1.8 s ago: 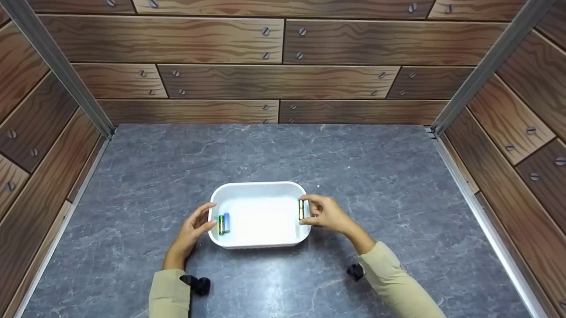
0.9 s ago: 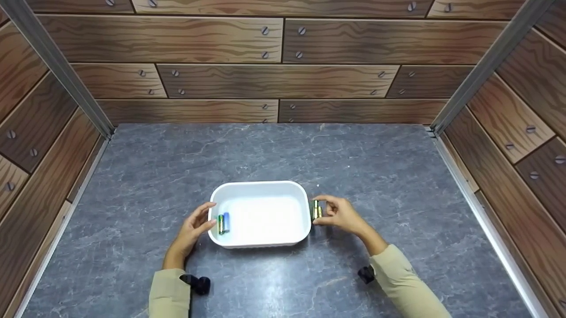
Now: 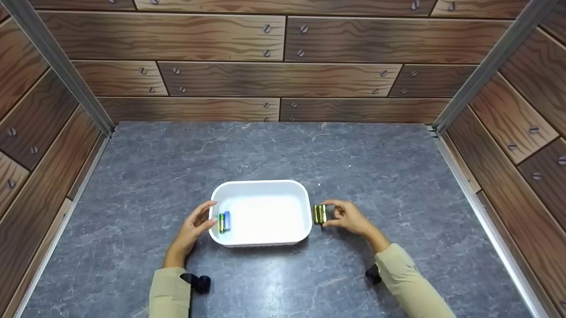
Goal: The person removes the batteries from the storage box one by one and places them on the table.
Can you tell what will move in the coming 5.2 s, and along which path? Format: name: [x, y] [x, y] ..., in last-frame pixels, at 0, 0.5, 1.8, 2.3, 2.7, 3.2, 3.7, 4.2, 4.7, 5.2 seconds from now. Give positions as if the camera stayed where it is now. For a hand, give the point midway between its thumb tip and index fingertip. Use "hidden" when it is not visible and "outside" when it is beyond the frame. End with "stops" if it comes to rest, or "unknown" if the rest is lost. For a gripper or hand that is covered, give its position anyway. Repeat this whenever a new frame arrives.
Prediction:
right hand: [329, 218] [331, 219] [332, 216] [329, 209] [323, 208] [312, 211] [302, 214] [290, 216] [276, 223] [267, 225]

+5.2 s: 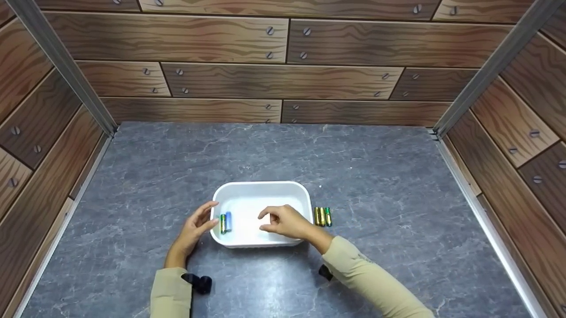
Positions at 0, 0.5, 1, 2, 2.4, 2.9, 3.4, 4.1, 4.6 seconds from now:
right hand: [268, 226] [259, 226] [249, 227] [240, 223] [239, 225] [239, 224] [238, 223] [239, 220] [243, 219]

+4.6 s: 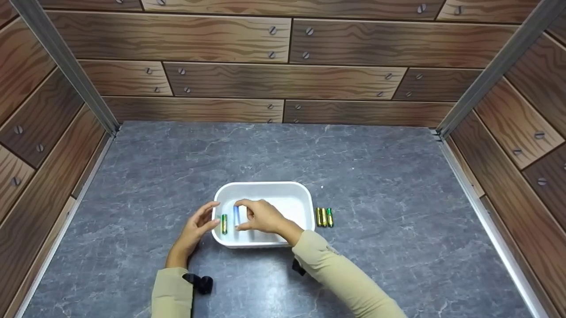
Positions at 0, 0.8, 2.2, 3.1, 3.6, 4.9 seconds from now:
blue battery: [237, 216] [255, 214] [295, 212] [319, 215] [329, 218] [335, 216]
right hand: [245, 219] [262, 219] [301, 217] [325, 219] [335, 221] [340, 220]

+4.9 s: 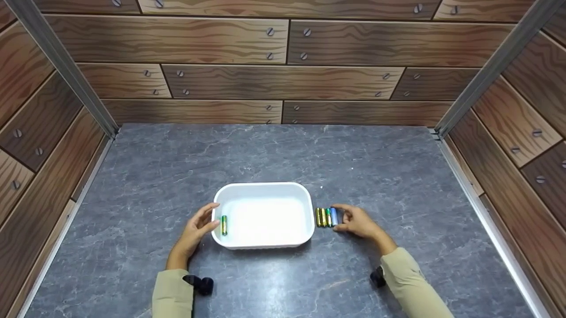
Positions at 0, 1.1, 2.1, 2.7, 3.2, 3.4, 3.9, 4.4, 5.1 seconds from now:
right hand: [339, 220] [319, 214] [287, 229] [269, 228] [255, 228] [250, 230] [242, 230] stops

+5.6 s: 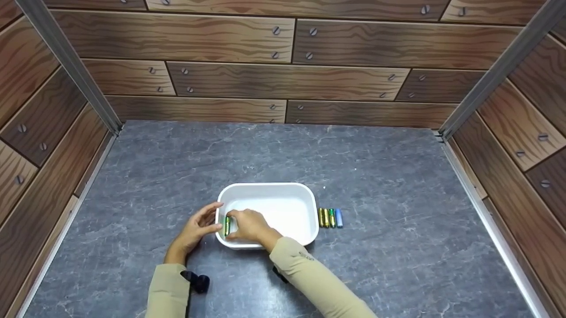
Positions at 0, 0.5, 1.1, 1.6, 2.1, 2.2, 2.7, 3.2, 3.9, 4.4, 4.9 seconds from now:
green and gold battery: [227, 226] [229, 225] [230, 225] [234, 222] [242, 222] [245, 222] [258, 221] [271, 221] [289, 218] [301, 216] [312, 214]
right hand: [239, 229] [240, 229] [240, 229] [243, 227] [251, 227] [253, 227] [265, 224] [277, 225] [295, 223] [305, 220] [317, 218]

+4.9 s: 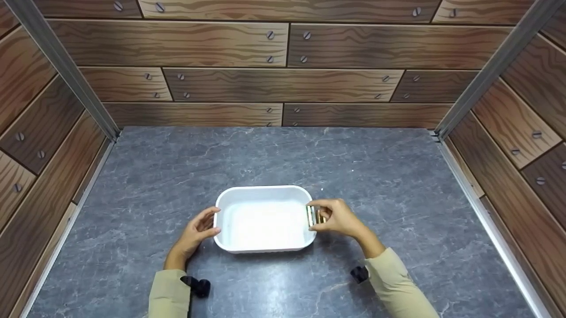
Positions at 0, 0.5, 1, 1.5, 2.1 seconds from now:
green and gold battery: [310, 216] [321, 215] [330, 215] [339, 218] [343, 219]
right hand: [315, 220] [327, 218] [336, 219] [343, 222] [348, 223]

